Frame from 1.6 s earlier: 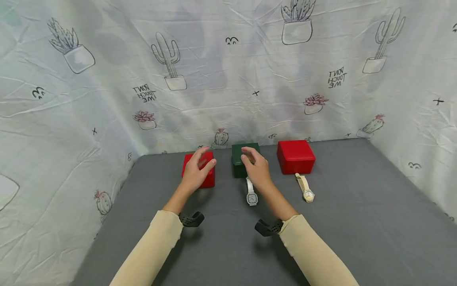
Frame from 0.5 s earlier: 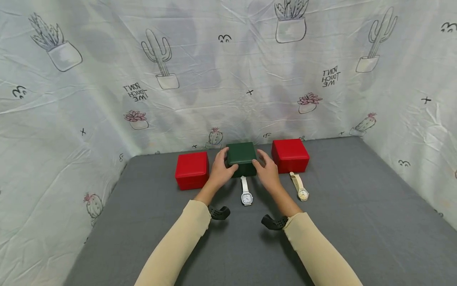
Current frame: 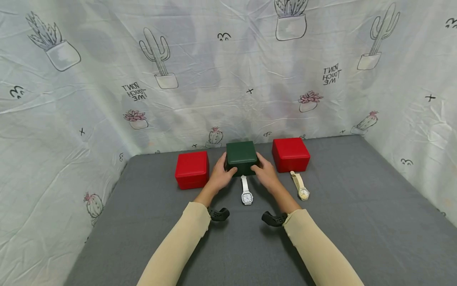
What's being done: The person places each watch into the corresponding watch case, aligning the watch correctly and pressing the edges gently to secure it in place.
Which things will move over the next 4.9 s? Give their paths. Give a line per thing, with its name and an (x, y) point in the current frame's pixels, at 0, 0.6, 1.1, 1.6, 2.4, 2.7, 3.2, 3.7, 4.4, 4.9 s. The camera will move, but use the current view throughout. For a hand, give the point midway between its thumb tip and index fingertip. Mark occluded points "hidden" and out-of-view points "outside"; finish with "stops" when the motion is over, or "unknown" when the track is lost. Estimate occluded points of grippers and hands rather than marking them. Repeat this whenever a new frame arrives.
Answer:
left hand: (229, 159) (228, 157) (227, 151) (227, 140) (226, 142) (228, 145) (237, 161) (241, 160) (237, 154) (230, 160)

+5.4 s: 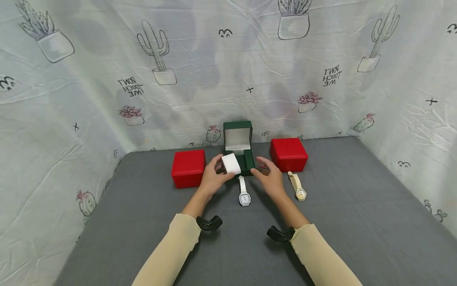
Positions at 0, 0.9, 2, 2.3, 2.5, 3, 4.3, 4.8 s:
white and silver wristwatch: (244, 195) (243, 195) (245, 186) (248, 179) (248, 176) (248, 178) (246, 175) (246, 175)
white watch cushion: (231, 164) (229, 182) (231, 182) (234, 179) (235, 176) (237, 176) (242, 175) (243, 176)
left hand: (226, 164) (224, 181) (226, 182) (230, 179) (230, 178) (232, 177) (239, 174) (240, 175)
right hand: (252, 164) (238, 193) (237, 184) (240, 177) (242, 173) (243, 172) stops

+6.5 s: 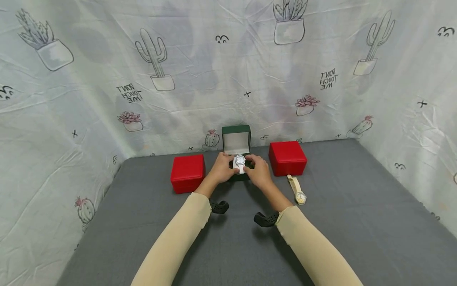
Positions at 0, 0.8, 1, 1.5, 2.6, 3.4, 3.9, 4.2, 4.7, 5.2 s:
dark green watch case: (237, 156) (238, 157) (238, 156) (239, 156) (239, 163) stops
left hand: (235, 163) (222, 148) (219, 140) (222, 132) (226, 160) (226, 163) (243, 153) (260, 150) (277, 152) (281, 155)
right hand: (242, 162) (246, 164) (244, 166) (245, 167) (252, 157) (251, 162) (262, 151) (282, 147) (306, 154) (302, 158)

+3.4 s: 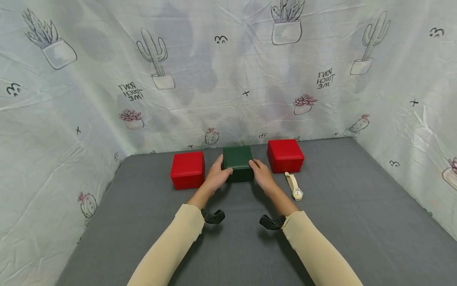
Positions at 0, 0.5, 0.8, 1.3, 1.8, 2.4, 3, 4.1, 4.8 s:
left hand: (225, 160) (242, 151) (258, 148) (275, 150) (279, 153) (281, 158) (283, 155) (274, 135) (285, 161)
right hand: (250, 160) (260, 149) (280, 145) (303, 152) (299, 156) (302, 162) (298, 164) (301, 166) (303, 167)

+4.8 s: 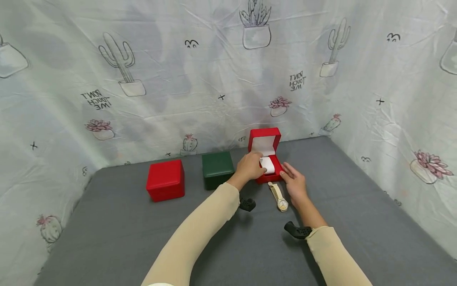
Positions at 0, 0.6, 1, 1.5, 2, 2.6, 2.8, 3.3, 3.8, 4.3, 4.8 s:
cream and gold wristwatch: (280, 199) (280, 199) (280, 199) (280, 199) (280, 199) (278, 194) (279, 195) (274, 189) (271, 183) (264, 182) (257, 182)
white watch cushion: (268, 165) (269, 165) (268, 161) (264, 171) (261, 185) (260, 191) (260, 192) (260, 190) (256, 181) stops
left hand: (263, 164) (266, 165) (267, 161) (263, 170) (259, 184) (258, 190) (259, 190) (259, 190) (256, 182) stops
right hand: (281, 168) (282, 167) (281, 168) (283, 166) (276, 184) (275, 193) (276, 190) (275, 182) (268, 173) (261, 172) (259, 174)

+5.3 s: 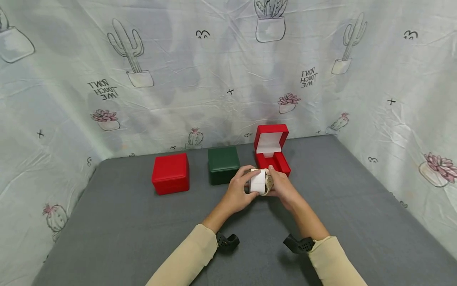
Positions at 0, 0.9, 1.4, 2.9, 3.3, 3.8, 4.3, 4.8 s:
cream and gold wristwatch: (268, 183) (266, 185) (262, 179) (259, 174) (258, 176) (270, 166) (276, 157) (277, 160)
white watch cushion: (258, 182) (258, 183) (256, 179) (257, 177) (257, 178) (269, 168) (275, 160) (276, 163)
left hand: (258, 183) (258, 184) (256, 178) (252, 177) (252, 177) (266, 168) (272, 158) (273, 161)
right hand: (262, 171) (257, 178) (258, 171) (254, 176) (254, 178) (268, 167) (283, 164) (284, 166)

